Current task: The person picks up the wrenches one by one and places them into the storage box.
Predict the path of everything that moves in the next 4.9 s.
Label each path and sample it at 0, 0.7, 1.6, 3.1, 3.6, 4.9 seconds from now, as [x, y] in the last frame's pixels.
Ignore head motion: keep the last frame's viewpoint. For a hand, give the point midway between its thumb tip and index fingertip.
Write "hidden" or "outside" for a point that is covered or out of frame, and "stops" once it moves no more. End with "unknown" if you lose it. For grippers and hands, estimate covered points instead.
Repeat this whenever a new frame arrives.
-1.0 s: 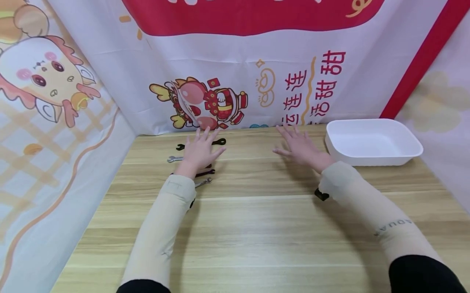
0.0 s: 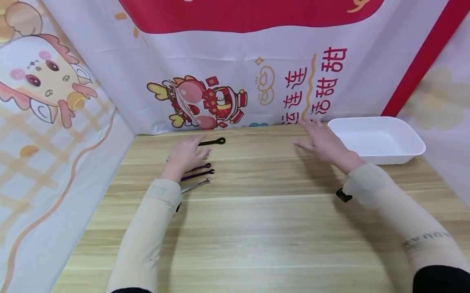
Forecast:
white plastic storage box: [375, 140] [375, 140] [375, 140] [372, 140] [366, 141] [347, 143]
left hand: [206, 142] [197, 153] [192, 166] stops
right hand: [292, 130] [316, 128] [327, 138] [325, 146] [321, 147] [302, 150]

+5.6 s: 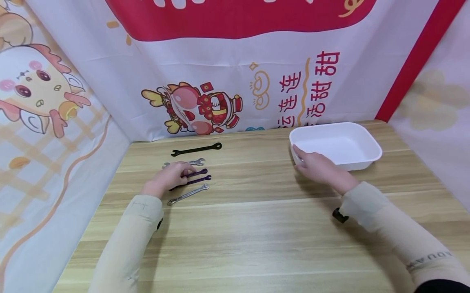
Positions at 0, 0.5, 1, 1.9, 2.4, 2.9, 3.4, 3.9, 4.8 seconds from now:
white plastic storage box: [335, 146] [329, 147] [323, 147] [315, 148] [309, 149] [303, 150] [297, 150] [291, 151] [285, 153]
right hand: [290, 155] [286, 156] [281, 156] [273, 157] [267, 158] [262, 159] [255, 160] [249, 161] [240, 161]

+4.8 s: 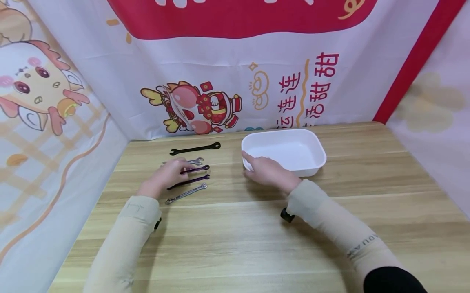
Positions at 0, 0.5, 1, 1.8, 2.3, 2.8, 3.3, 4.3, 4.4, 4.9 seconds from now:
purple wrench: [189, 171] [192, 169] [195, 170] [202, 165] [203, 162] [212, 155] [223, 150] [245, 145] [248, 144] [258, 144]
left hand: [188, 171] [192, 170] [195, 170] [201, 167] [203, 162] [212, 156] [222, 151] [244, 147] [247, 146] [257, 146]
right hand: [239, 161] [245, 158] [261, 154] [291, 149] [304, 147] [306, 148] unknown

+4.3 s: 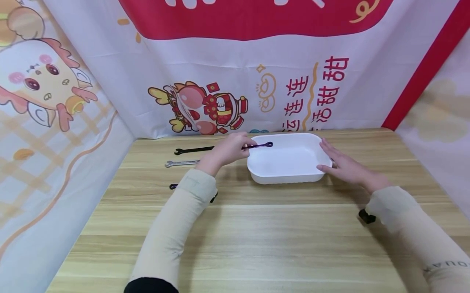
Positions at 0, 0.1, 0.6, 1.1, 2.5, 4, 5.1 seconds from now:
purple wrench: [250, 147] [253, 147] [264, 147] [272, 150] [283, 164] [283, 170] [282, 169]
left hand: [249, 149] [252, 149] [262, 149] [270, 153] [282, 166] [281, 170] [279, 161]

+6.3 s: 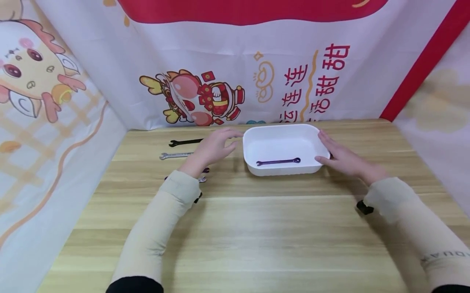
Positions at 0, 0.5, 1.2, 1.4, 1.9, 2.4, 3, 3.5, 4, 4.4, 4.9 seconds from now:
left hand: [237, 140] [220, 138] [202, 153] [198, 157] [190, 168] [189, 173] stops

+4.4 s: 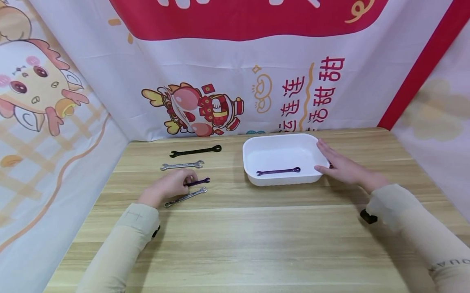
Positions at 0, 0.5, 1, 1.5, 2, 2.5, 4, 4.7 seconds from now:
purple wrench: [188, 185] [188, 185] [189, 185] [188, 184] [189, 183] [189, 183] [202, 173] [215, 166]
left hand: [188, 185] [188, 185] [189, 186] [189, 185] [188, 185] [189, 184] [204, 173] [216, 166]

